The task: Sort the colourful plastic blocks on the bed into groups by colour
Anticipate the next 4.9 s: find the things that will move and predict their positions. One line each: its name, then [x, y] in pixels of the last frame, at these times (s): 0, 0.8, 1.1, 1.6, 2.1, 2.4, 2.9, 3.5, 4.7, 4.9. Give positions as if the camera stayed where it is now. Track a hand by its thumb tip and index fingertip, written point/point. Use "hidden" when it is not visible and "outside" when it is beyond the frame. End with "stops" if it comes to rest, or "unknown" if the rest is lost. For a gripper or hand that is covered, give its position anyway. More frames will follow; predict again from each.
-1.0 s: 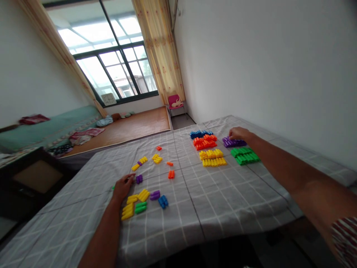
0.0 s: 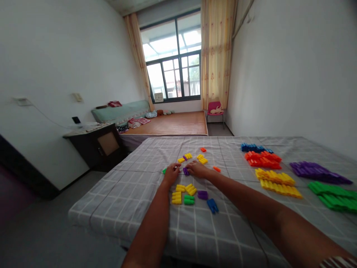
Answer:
purple block: [186, 171] [189, 173] [226, 159] [333, 168] hidden hidden hidden hidden hidden hidden
small purple block: [185, 157] [185, 157] [185, 157] [185, 157] [185, 157] [185, 157] [188, 159] [197, 164] stops
purple block: [202, 194] [202, 194] [202, 194] [202, 194] [202, 194] [202, 194] [202, 194] [205, 187] hidden hidden
right hand: [188, 172]/[185, 172] [192, 176]/[187, 174] [227, 163]/[223, 159] [330, 168]/[333, 169] [275, 155]/[274, 157] [213, 166]/[210, 163] [187, 161]/[186, 159] [207, 193]/[204, 188] [343, 164]/[343, 170] [341, 160]/[339, 165]

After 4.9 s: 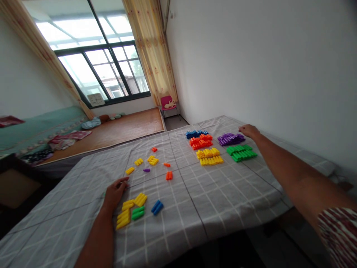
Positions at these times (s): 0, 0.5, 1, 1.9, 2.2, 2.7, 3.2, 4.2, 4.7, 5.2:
small purple block: [147, 170] [147, 170] [147, 170] [146, 175] [166, 167] hidden hidden hidden hidden hidden
blue block: [157, 207] [157, 207] [157, 207] [157, 207] [157, 207] [157, 207] [157, 207] [157, 196] [172, 173] [205, 130]
right hand: [239, 129]/[240, 132] [239, 136]/[240, 137] [242, 133]/[243, 135] [148, 176]/[145, 177] [170, 167]/[166, 169] [230, 129]/[230, 128] [240, 134]/[240, 134] [161, 203]/[157, 197] [175, 176]/[171, 172] [205, 131]/[206, 131]

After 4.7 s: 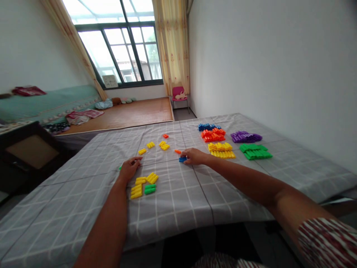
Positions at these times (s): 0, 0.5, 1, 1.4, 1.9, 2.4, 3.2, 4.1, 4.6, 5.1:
blue block: [182, 159] [218, 124] hidden hidden hidden hidden hidden hidden hidden hidden
yellow three-peg block: [152, 178] [152, 178] [152, 178] [152, 178] [154, 178] [166, 162] [215, 135] hidden hidden hidden
yellow two-peg block: [141, 180] [141, 180] [141, 180] [141, 180] [144, 180] [158, 164] [202, 148] hidden hidden hidden
yellow block: [151, 145] [151, 145] [151, 145] [151, 145] [151, 145] [151, 145] [151, 145] [152, 145] [152, 145] [163, 146]
left hand: [141, 161]/[142, 159] [141, 159]/[141, 158] [141, 162]/[143, 160] [130, 155]/[133, 152] [143, 186]/[146, 179] [162, 166]/[161, 160] [207, 148]/[204, 148] [159, 146]/[159, 144] [149, 150]/[154, 143] [167, 149]/[163, 145]
right hand: [185, 162]/[181, 158] [218, 125]/[219, 125] [208, 122]/[209, 123] [173, 164]/[170, 162] unknown

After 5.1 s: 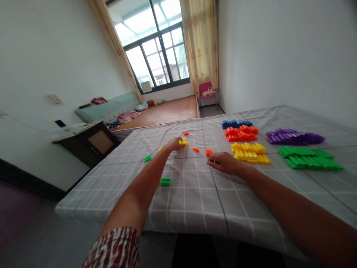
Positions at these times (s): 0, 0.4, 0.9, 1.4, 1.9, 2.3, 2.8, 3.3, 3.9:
large yellow block: [156, 180] [156, 180] [156, 180] [156, 180] [156, 180] [156, 181] [157, 181] [162, 154] [164, 157]
yellow block: [181, 142] [190, 154] [187, 165] [197, 163] [242, 148] hidden hidden hidden hidden
yellow block: [186, 143] [196, 155] [194, 159] [229, 160] [262, 153] hidden hidden hidden hidden
yellow two-peg block: [182, 140] [182, 140] [182, 140] [182, 140] [182, 140] [182, 140] [182, 140] [182, 142] [174, 154]
left hand: [185, 145]/[181, 141] [190, 158]/[194, 153] [180, 170]/[193, 163] [196, 168]/[198, 160] [244, 154]/[241, 145] [194, 154]/[194, 149] [151, 190]/[161, 178] [157, 157]/[163, 152] [159, 154]/[166, 149]
right hand: [209, 163]/[211, 165] [212, 156]/[215, 159] [198, 165]/[195, 159] [231, 162]/[229, 157] [264, 156]/[263, 152] [245, 155]/[242, 154] [190, 162]/[188, 161] [185, 143]/[180, 139] [172, 150]/[175, 150]

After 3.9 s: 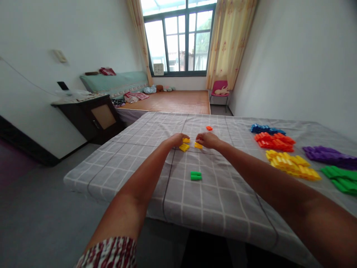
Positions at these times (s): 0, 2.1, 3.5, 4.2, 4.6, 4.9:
large yellow block: [184, 147] [270, 148] hidden hidden hidden hidden
yellow two-peg block: [199, 146] [302, 158] hidden hidden hidden hidden
orange block: [240, 152] [240, 152] [240, 152] [240, 152] [247, 151] [305, 137]
small orange block: [234, 147] [234, 147] [234, 147] [234, 147] [232, 145] [242, 141]
left hand: [181, 142]/[188, 139] [266, 153]/[262, 144] [281, 148]/[278, 145] [223, 148]/[225, 143] [228, 149]/[231, 148] [240, 144]/[242, 139]
right hand: [198, 142]/[199, 142] [305, 166]/[296, 155] [329, 155]/[319, 152] [258, 159]/[251, 154] [251, 154]/[243, 148] [295, 137]/[295, 134]

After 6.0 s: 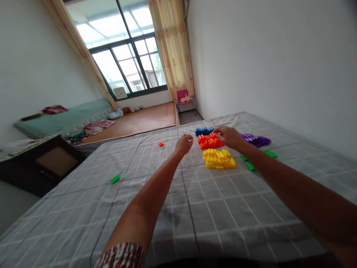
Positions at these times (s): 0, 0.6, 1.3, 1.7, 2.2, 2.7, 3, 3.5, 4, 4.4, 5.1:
orange block: [161, 144] [160, 145] [207, 134] hidden hidden hidden hidden hidden hidden hidden hidden
green block: [135, 208] [135, 208] [135, 208] [135, 208] [135, 208] [152, 198] [161, 193] [165, 185] [190, 178] [272, 148] hidden
green block: [115, 179] [115, 179] [115, 179] [115, 179] [116, 181] [125, 186] [128, 193] [133, 192] [158, 178] [236, 153] [256, 150]
left hand: [191, 141]/[192, 140] [161, 148]/[162, 145] [207, 137]/[208, 135] [184, 135]/[185, 133] [115, 183]/[122, 176] [128, 189]/[132, 180] [129, 183]/[128, 189] [135, 198]/[140, 189] [158, 181]/[159, 176] [234, 158]/[234, 150] [260, 153]/[255, 146]
right hand: [217, 137]/[213, 136] [195, 167]/[191, 168] [229, 133]/[226, 132] [222, 142]/[219, 140] [193, 191]/[192, 192] [143, 212]/[130, 221] [156, 188]/[165, 185] [165, 194]/[162, 185] [195, 183]/[185, 176] [275, 152]/[264, 145] [274, 145]/[266, 142]

